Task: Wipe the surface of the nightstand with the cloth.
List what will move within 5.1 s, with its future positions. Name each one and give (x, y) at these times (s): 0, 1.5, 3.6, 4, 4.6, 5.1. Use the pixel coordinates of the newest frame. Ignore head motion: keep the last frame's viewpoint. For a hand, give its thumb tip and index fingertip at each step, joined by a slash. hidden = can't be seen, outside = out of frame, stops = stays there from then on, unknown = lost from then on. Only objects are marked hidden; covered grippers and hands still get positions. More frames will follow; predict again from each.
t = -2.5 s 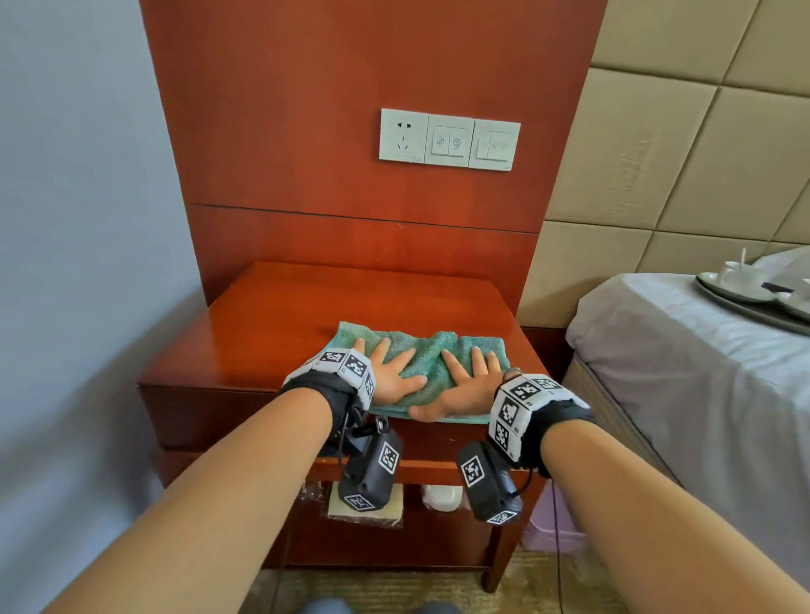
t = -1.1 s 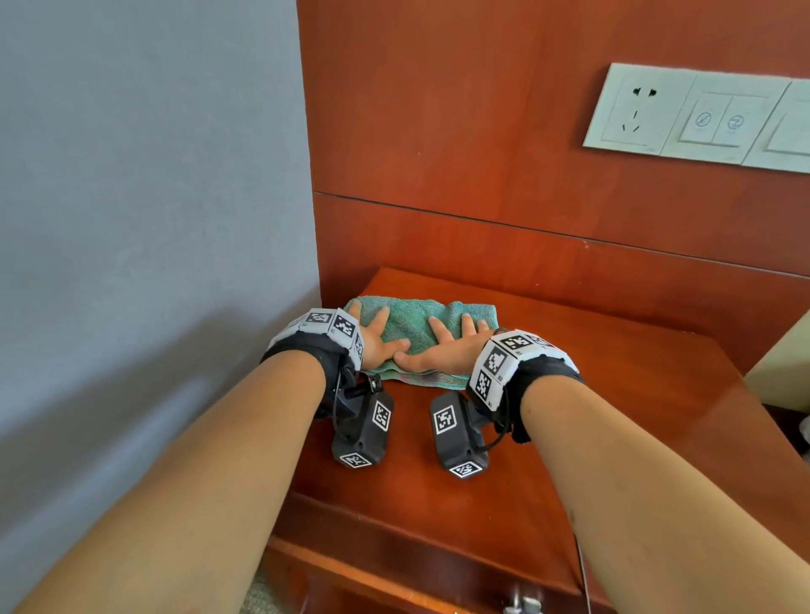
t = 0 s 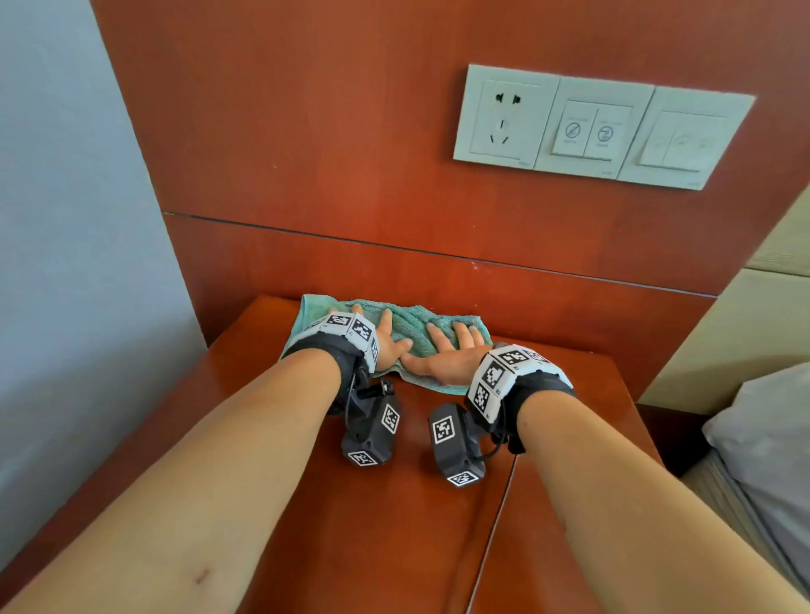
teal cleaning cloth: (399, 335) (566, 481) outside outside outside (539, 613)
left hand: (409, 339)/(383, 307) (586, 500)/(552, 439) unknown
right hand: (403, 359)/(432, 326) (597, 554)/(619, 470) outside outside outside/(595, 573) outside/(579, 554)

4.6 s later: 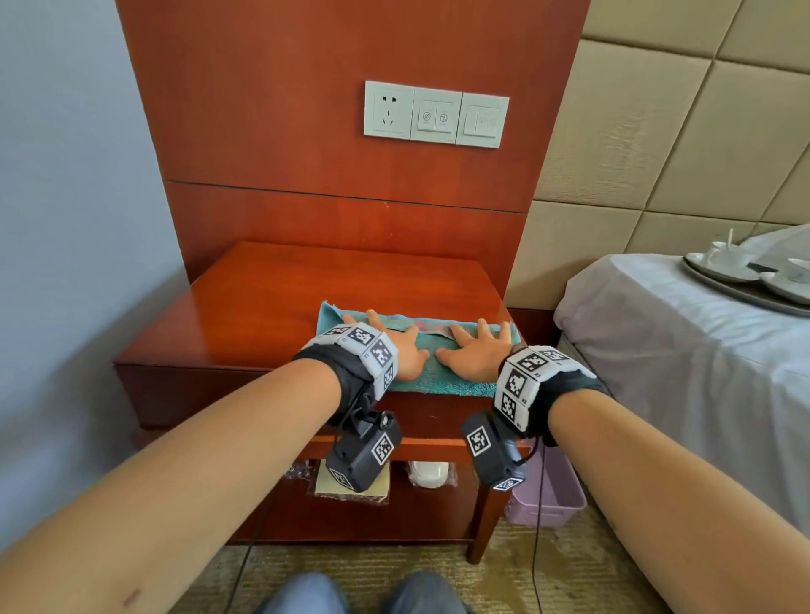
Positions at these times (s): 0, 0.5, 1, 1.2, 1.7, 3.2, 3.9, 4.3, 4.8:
teal cleaning cloth: (427, 352) (425, 338) (425, 307) (427, 290) (421, 265) (298, 347) (252, 317) (269, 286) (289, 258)
left hand: (427, 350)/(409, 323) (431, 352)/(413, 318) (440, 320)/(421, 288) (440, 300)/(423, 272) (432, 272)/(415, 252) (290, 370)/(280, 326) (254, 329)/(242, 306) (266, 298)/(257, 272) (289, 264)/(280, 244)
right hand: (435, 351)/(453, 324) (428, 347)/(448, 324) (429, 312)/(449, 294) (430, 294)/(449, 278) (424, 268)/(439, 254) (286, 357)/(326, 328) (249, 327)/(283, 298) (268, 293)/(297, 275) (287, 261)/(313, 252)

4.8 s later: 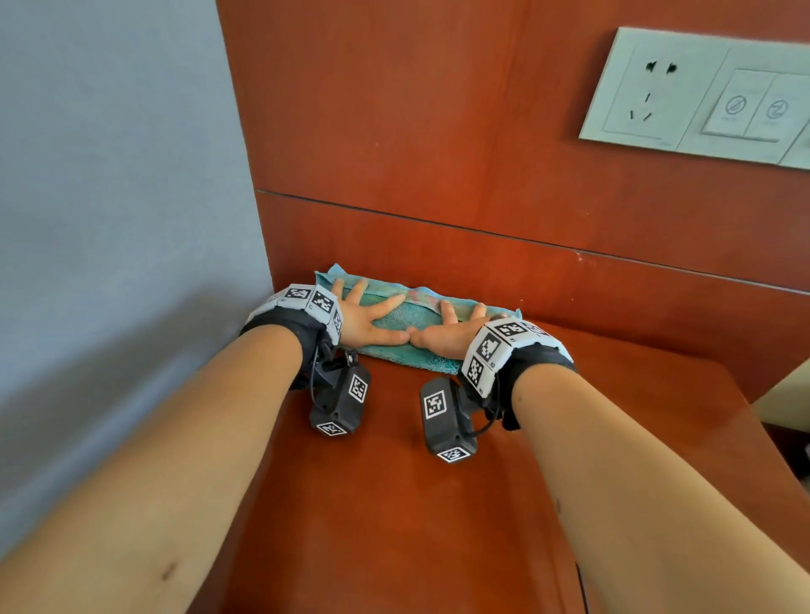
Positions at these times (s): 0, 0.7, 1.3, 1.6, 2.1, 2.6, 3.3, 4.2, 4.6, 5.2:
teal cleaning cloth: (409, 322) (446, 322) (609, 362) (634, 371) (666, 426) (720, 582) outside (347, 409) (406, 331) (594, 375)
left hand: (408, 339)/(399, 294) (451, 339)/(434, 294) (629, 385)/(591, 330) (657, 393)/(618, 338) (697, 466)/(653, 393) outside/(699, 523) outside/(557, 559) (338, 438)/(317, 368) (405, 347)/(381, 295) (618, 394)/(574, 336)
right hand: (406, 333)/(442, 309) (450, 334)/(476, 307) (624, 377)/(635, 348) (650, 386)/(663, 356) (693, 453)/(707, 412) outside/(776, 550) outside/(641, 582) (336, 428)/(375, 372) (402, 342)/(423, 317) (610, 388)/(619, 354)

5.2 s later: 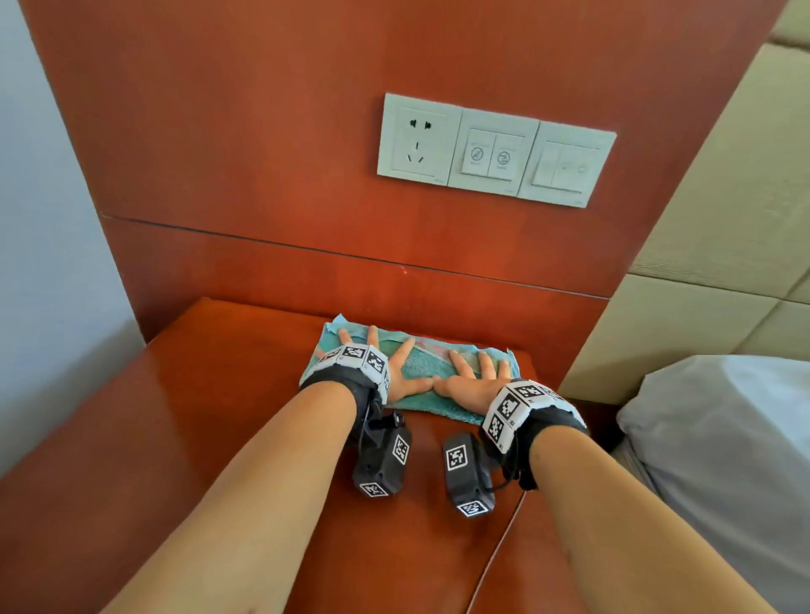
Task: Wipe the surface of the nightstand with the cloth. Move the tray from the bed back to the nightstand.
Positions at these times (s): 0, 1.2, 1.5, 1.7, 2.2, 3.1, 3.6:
teal cleaning cloth: (424, 371) outside outside outside (747, 604) outside outside
left hand: (435, 384)/(410, 339) outside/(405, 612) outside outside/(561, 609) (744, 577)/(765, 514) outside outside
right hand: (434, 380)/(450, 352) outside/(469, 589) outside outside (746, 565)/(737, 545) outside outside

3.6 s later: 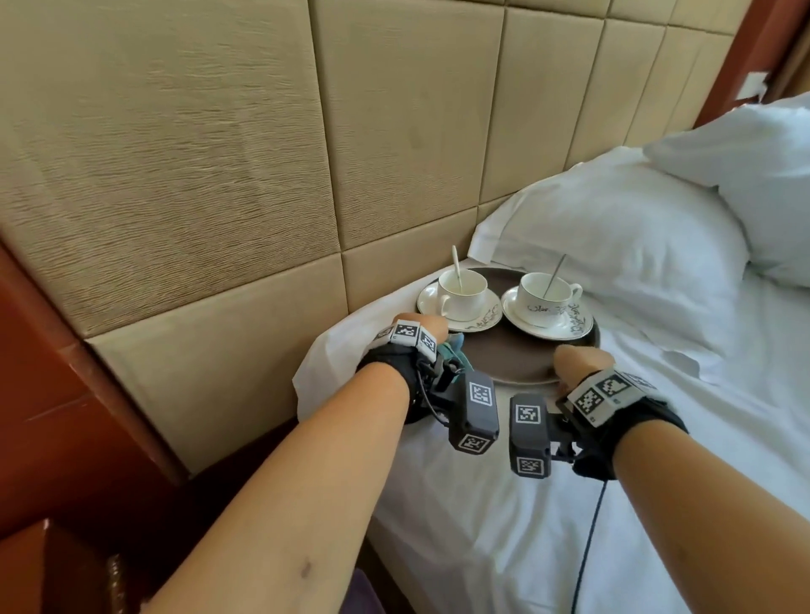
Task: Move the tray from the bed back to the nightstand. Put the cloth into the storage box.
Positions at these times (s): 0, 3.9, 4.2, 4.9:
teal cleaning cloth: (452, 353) hidden hidden outside
round tray with cups and saucers: (509, 329) outside outside outside

